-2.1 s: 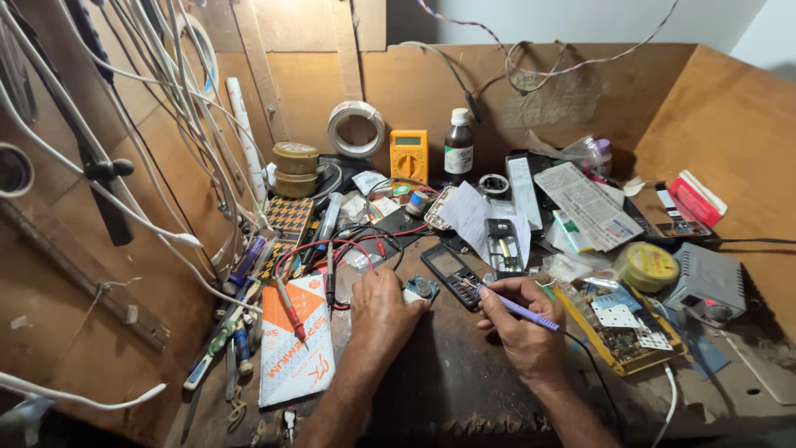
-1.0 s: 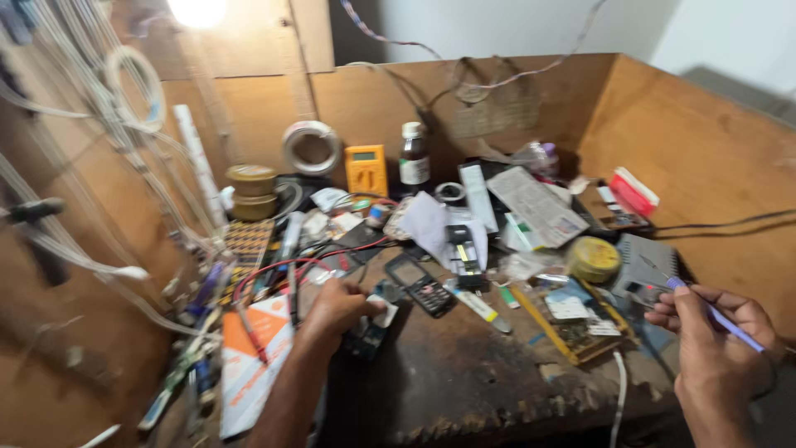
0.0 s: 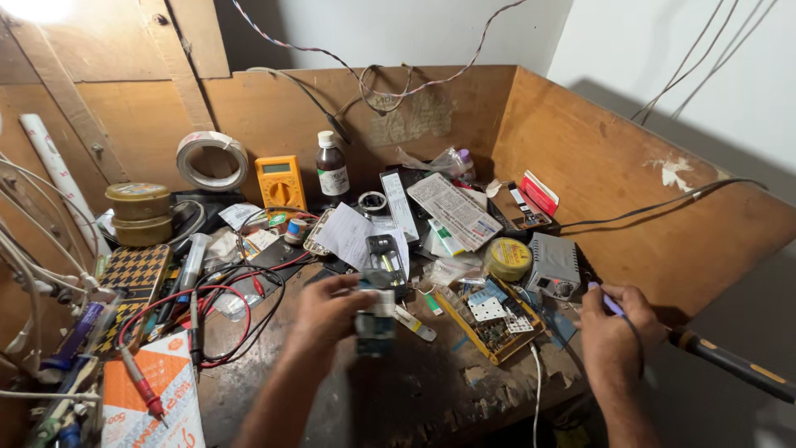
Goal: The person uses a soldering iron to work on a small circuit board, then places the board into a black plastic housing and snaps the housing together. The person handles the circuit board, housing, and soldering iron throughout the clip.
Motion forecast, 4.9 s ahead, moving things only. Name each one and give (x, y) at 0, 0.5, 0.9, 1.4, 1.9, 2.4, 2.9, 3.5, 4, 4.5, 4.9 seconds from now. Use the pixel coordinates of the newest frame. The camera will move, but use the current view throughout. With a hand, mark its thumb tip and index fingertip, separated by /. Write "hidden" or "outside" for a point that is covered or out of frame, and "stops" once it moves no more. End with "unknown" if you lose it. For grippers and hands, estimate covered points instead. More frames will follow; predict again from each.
purple soldering iron: (611, 304) (592, 299) stops
blue phone circuit board: (376, 316) (425, 306) (422, 298) (384, 340) (327, 375) (311, 357) (317, 359) (328, 346) (338, 340) (337, 341) (338, 347)
left hand: (373, 297)/(367, 282) (421, 288)/(413, 279) (416, 278)/(410, 274) (375, 318)/(372, 316) (310, 360)/(308, 351) (296, 341)/(298, 336) (298, 324)/(303, 328) (312, 308)/(315, 313) (317, 298)/(321, 308) (323, 324)/(321, 313) (325, 332)/(323, 319)
right hand: (596, 283)/(605, 284) (568, 273)/(559, 295) (524, 271)/(522, 289) (393, 311)/(392, 321) (345, 348)/(348, 350) (325, 334)/(327, 339) (324, 338)/(325, 343) (332, 327)/(331, 333) (341, 324)/(340, 328) (341, 322)/(339, 327) (334, 321)/(338, 318)

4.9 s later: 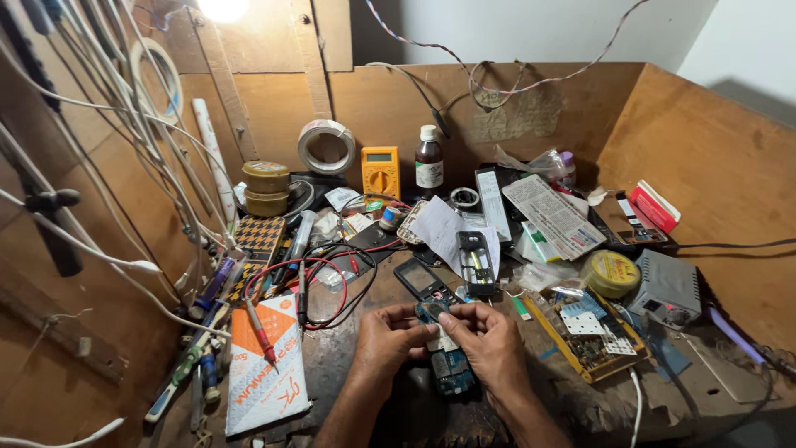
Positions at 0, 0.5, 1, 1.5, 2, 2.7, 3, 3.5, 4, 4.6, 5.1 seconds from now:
blue phone circuit board: (445, 347) (445, 348) (443, 356) (441, 353) (440, 350) (450, 352) (456, 342) (491, 316) (523, 293) (547, 269) (538, 269)
black plastic housing frame: (476, 263) (476, 263) (476, 263) (476, 263) (476, 263) (476, 263) (476, 263) (476, 263) (476, 263) (496, 234) (477, 241)
left hand: (435, 329)/(429, 315) (433, 330)/(428, 314) (434, 332)/(428, 320) (431, 329)/(428, 317) (431, 328)/(426, 316) (437, 337)/(427, 321) (441, 325)/(434, 318) (474, 294)/(463, 286) (492, 261)/(480, 259) (515, 241)/(490, 220) (483, 228)/(469, 211)
right hand: (443, 319)/(445, 316) (441, 319)/(443, 319) (442, 325)/(446, 309) (435, 320)/(438, 307) (435, 319)/(437, 307) (469, 316)/(467, 303) (468, 321)/(460, 323) (514, 301)/(486, 303) (544, 284)/(521, 280) (568, 261)/(546, 260) (559, 261)/(535, 257)

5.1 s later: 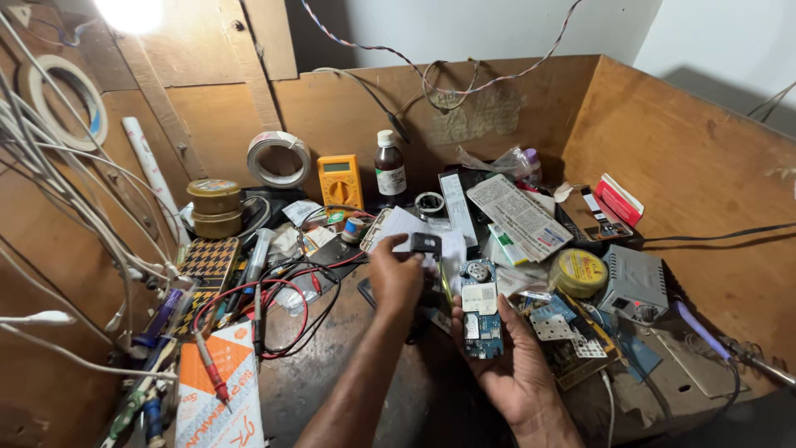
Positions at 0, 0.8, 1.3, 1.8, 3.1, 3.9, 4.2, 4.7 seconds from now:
blue phone circuit board: (480, 309) (373, 348) (330, 349) (277, 344) (278, 336) (279, 343) (292, 336) (275, 347)
black plastic housing frame: (427, 264) (322, 341) (323, 347) (309, 342) stops
left hand: (421, 257)/(406, 236) (270, 319)/(301, 300) (261, 328)/(289, 303) (265, 328)/(287, 303) (260, 330)/(274, 302) (257, 330)/(270, 306) (254, 326)/(270, 304) (253, 326)/(264, 302)
right hand: (501, 300)/(477, 293) (389, 332)/(374, 331) (319, 337)/(316, 328) (267, 360)/(281, 330) (260, 356)/(270, 331) (276, 342)/(278, 320) (297, 327)/(292, 314) (276, 338)/(274, 318)

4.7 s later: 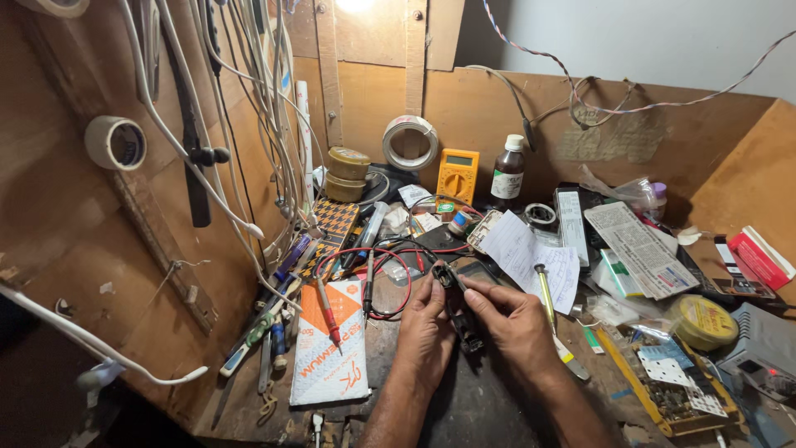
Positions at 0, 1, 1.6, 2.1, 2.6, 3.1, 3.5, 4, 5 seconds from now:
blue phone circuit board: (463, 305) (464, 303) (459, 291) (460, 297) (476, 319) (476, 322) (475, 326) (465, 322) (450, 306)
black plastic housing frame: (456, 310) (459, 309) (450, 303) (450, 305) (463, 314) (463, 316) (461, 323) (463, 327) (442, 315)
left hand: (438, 282)/(445, 264) (436, 281)/(447, 268) (439, 283)/(441, 259) (450, 287)/(456, 276) (470, 297)/(449, 269) (473, 304)/(448, 272) (470, 309)/(444, 277) (428, 281)/(449, 273) (425, 293)/(432, 272)
right hand: (470, 296)/(462, 280) (468, 292)/(464, 277) (454, 301)/(455, 281) (457, 318)/(458, 292) (465, 279)/(461, 281) (462, 283)/(462, 283) (460, 287)/(460, 289) (478, 298)/(480, 287) (441, 318)/(450, 295)

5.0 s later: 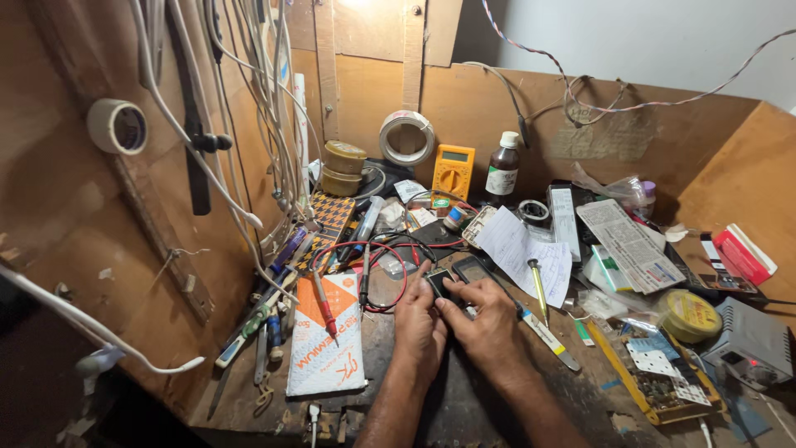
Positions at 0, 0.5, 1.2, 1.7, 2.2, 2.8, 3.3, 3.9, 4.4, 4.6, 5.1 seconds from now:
blue phone circuit board: (448, 294) (463, 299) (477, 289) (462, 297) (471, 290) (486, 303) (481, 312) (506, 314) (504, 320) (499, 325) (497, 351)
black plastic housing frame: (439, 304) (455, 309) (456, 300) (453, 301) (444, 303) (452, 316) (412, 307) (401, 303) stops
black phone front cover with keypad: (481, 279) (481, 279) (481, 279) (481, 279) (481, 279) (481, 279) (481, 279) (481, 279) (481, 279) (481, 279) (533, 300)
left hand: (424, 281)/(430, 261) (429, 281)/(430, 259) (423, 278)/(430, 261) (422, 275)/(427, 256) (410, 276)/(428, 267) (431, 292)/(425, 271) (395, 275)/(370, 251) (493, 309)/(494, 305) (492, 314)/(488, 310) (490, 317)/(482, 316) (490, 334)/(480, 327)
right hand: (440, 304)/(448, 282) (468, 289)/(457, 278) (484, 270)/(465, 273) (460, 281)/(450, 270) (482, 274)/(467, 271) (498, 288)/(485, 284) (478, 313)/(478, 299) (522, 295)/(509, 295) (524, 303)/(510, 304) (518, 310)/(507, 306) (515, 315)/(531, 302)

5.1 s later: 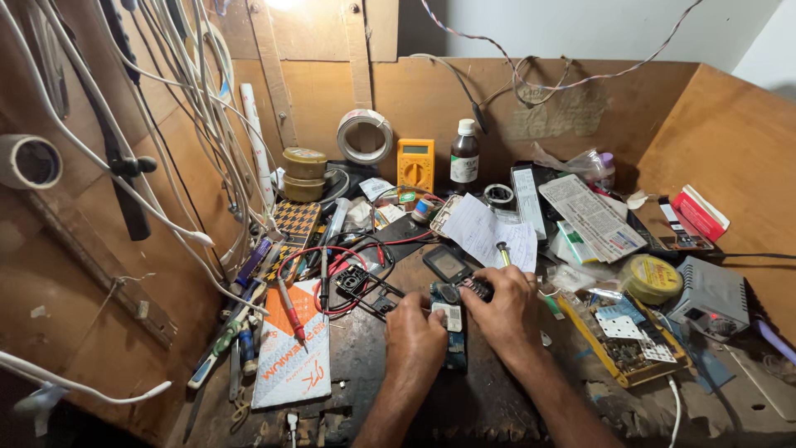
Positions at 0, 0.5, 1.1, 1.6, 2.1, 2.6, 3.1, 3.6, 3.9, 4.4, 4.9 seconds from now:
purple soldering iron: (777, 343) (777, 343) (777, 343) outside outside (717, 284) (555, 279) (590, 295) (575, 332) (560, 331) (556, 333)
blue phone circuit board: (449, 326) (451, 312) (467, 327) (467, 327) (467, 327) (467, 327) (467, 327) (473, 318) (476, 312) (476, 306) (478, 305)
black phone front cover with keypad: (456, 273) (464, 269) (479, 269) stops
left hand: (439, 311)/(432, 306) (439, 306)/(427, 303) (609, 302)/(669, 260) (637, 320)/(681, 293) (670, 357)/(698, 342) (681, 302)/(694, 316) (540, 270)/(560, 274) (508, 296)/(504, 283) (473, 289)/(467, 280) stops
right hand: (463, 290)/(478, 277) (475, 277)/(488, 267) outside outside outside (770, 331)/(790, 333) (571, 356)/(565, 337) (611, 293)/(588, 280) (561, 316)/(559, 317) (543, 316)/(534, 311) (538, 317)/(528, 312)

